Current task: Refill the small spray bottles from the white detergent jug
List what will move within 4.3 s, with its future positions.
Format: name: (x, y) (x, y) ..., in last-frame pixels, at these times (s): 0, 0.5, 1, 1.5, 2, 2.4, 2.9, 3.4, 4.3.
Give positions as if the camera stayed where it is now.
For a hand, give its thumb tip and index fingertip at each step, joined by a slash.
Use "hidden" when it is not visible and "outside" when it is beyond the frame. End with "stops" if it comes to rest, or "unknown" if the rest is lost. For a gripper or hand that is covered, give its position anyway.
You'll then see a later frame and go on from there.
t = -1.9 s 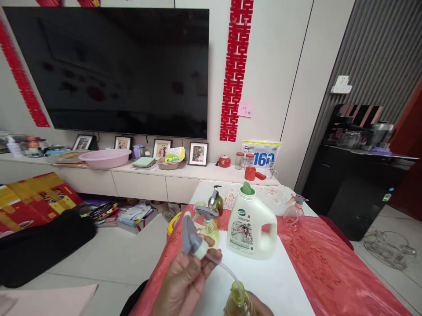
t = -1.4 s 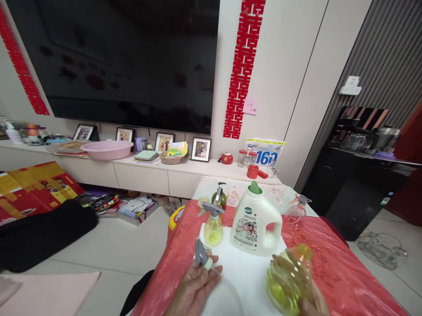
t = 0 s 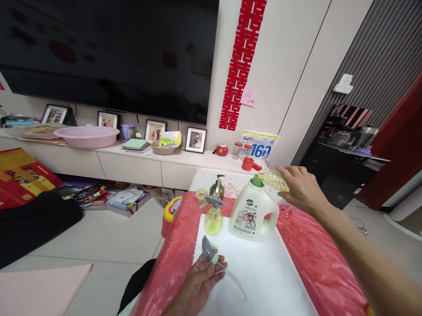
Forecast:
yellow ribbed spray bottle: (276, 182) (275, 180) (274, 179) (273, 175) (272, 173) (272, 172) (285, 224) (261, 284) (236, 295)
grey spray head with pale green collar: (209, 251) (209, 251) (208, 251) (209, 251) (209, 251) (209, 252) (205, 248) (189, 237) (211, 253)
left hand: (215, 264)/(215, 253) (216, 265)/(216, 253) (215, 264)/(215, 253) (215, 264)/(215, 253) (215, 263)/(215, 253) (215, 264)/(215, 253) (214, 263)/(213, 251) (198, 242)/(197, 238) (220, 269)/(220, 254)
right hand: (282, 189)/(276, 169) (287, 185)/(274, 168) (288, 184)/(272, 167) (289, 177)/(268, 167) (288, 171)/(266, 165) (281, 170)/(264, 166) (285, 233)/(288, 211) (265, 294)/(264, 265) (231, 307)/(241, 268)

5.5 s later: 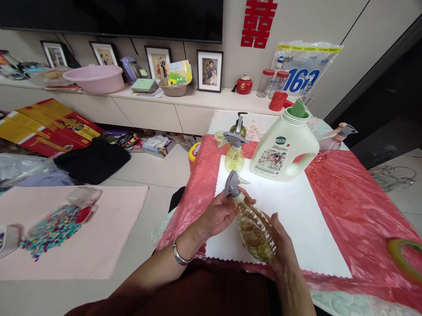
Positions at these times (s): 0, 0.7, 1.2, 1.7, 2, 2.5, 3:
yellow ribbed spray bottle: (255, 232) (256, 217) (255, 213) (252, 215) (251, 209) (248, 206) (271, 99)
grey spray head with pale green collar: (232, 185) (225, 182) (224, 181) (224, 180) (232, 176) (264, 194) (310, 47)
left hand: (239, 204)/(244, 193) (234, 197)/(236, 187) (234, 195)/(236, 185) (234, 194)/(235, 185) (253, 220)/(246, 181) (256, 220)/(248, 187) (234, 208)/(236, 190)
right hand: (273, 209)/(249, 207) (277, 218)/(263, 205) (274, 223)/(268, 204) (262, 231)/(264, 206) (262, 226)/(266, 204) (265, 203)/(264, 199) (303, 59)/(309, 55)

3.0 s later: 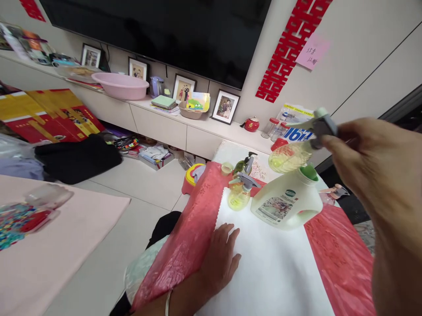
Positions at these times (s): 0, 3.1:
yellow ribbed spray bottle: (289, 157) (260, 180)
grey spray head with pale green collar: (322, 128) (271, 165)
pink clear spray bottle: (326, 200) (335, 213)
grey spray head with pink collar: (340, 190) (378, 214)
right hand: (323, 142)/(327, 139) (342, 211)/(347, 210)

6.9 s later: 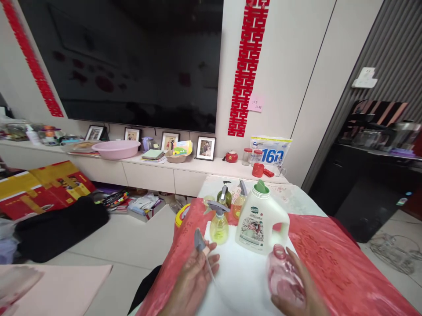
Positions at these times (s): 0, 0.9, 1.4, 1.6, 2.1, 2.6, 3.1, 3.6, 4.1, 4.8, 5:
pink clear spray bottle: (286, 279) (283, 187) (279, 184) (279, 183) (278, 182) (278, 179) (277, 176) (277, 175) (295, 238) (255, 303) (249, 306)
grey spray head with pink collar: (200, 242) (210, 259) (210, 258) (210, 259) (210, 259) (210, 259) (210, 259) (211, 259) (207, 260) (183, 239) (185, 240)
left hand: (206, 252)/(206, 243) (215, 271)/(219, 262) (216, 273)/(219, 263) (216, 273)/(219, 263) (216, 272)/(218, 263) (215, 272)/(218, 262) (216, 272)/(218, 263) (215, 273)/(218, 263) (211, 269)/(214, 259) (191, 247)/(191, 239) (194, 253)/(195, 240)
right hand: (280, 288)/(288, 252) (297, 199)/(283, 173) (297, 189)/(273, 172) (298, 187)/(271, 173) (297, 184)/(272, 174) (295, 181)/(270, 173) (288, 175)/(267, 172) (292, 177)/(270, 173) (295, 247)/(295, 215) outside/(254, 273) outside/(248, 275)

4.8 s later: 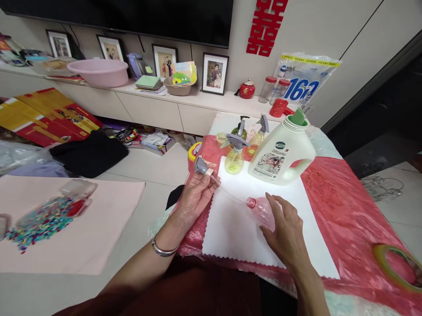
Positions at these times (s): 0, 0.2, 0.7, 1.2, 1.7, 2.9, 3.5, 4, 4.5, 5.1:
pink clear spray bottle: (264, 212) (259, 213) (246, 216) (245, 221) (242, 221) (246, 238) (246, 226) (242, 227) (236, 214) (231, 209)
grey spray head with pink collar: (202, 167) (205, 167) (224, 182) (225, 181) (223, 183) (230, 186) (228, 180) (227, 178) (216, 171) (212, 168)
left hand: (212, 174)/(210, 168) (216, 178)/(214, 169) (233, 194)/(234, 184) (233, 196)/(236, 185) (232, 197)/(235, 186) (233, 202)/(239, 202) (234, 193)/(238, 190) (231, 186)/(236, 193) (223, 173)/(225, 180) (214, 171)/(220, 177)
right hand: (271, 224)/(267, 196) (265, 224)/(262, 196) (244, 224)/(251, 197) (242, 226)/(252, 200) (239, 227)/(249, 201) (260, 231)/(243, 212) (257, 215)/(243, 203) (253, 215)/(238, 206) unknown

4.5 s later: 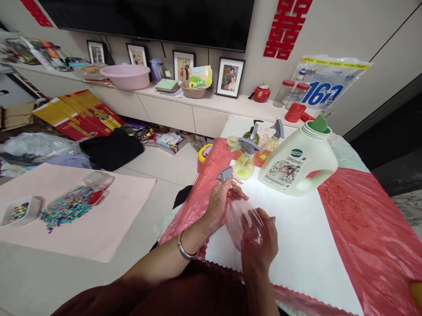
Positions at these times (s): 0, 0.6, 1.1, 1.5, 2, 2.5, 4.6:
pink clear spray bottle: (244, 224) (239, 217) (236, 213) (240, 221) (242, 221) (245, 225) (280, 192)
grey spray head with pink collar: (226, 176) (221, 172) (217, 172) (223, 174) (224, 174) (225, 177) (289, 168)
white detergent jug with green spout: (297, 161) (297, 161) (297, 161) (297, 161) (297, 161) (297, 161) (333, 200)
left hand: (233, 178)/(234, 185) (224, 176)/(229, 181) (222, 178)/(226, 182) (226, 183)/(234, 187) (228, 183)/(235, 187) (231, 186)/(239, 188) (287, 196)/(284, 181)

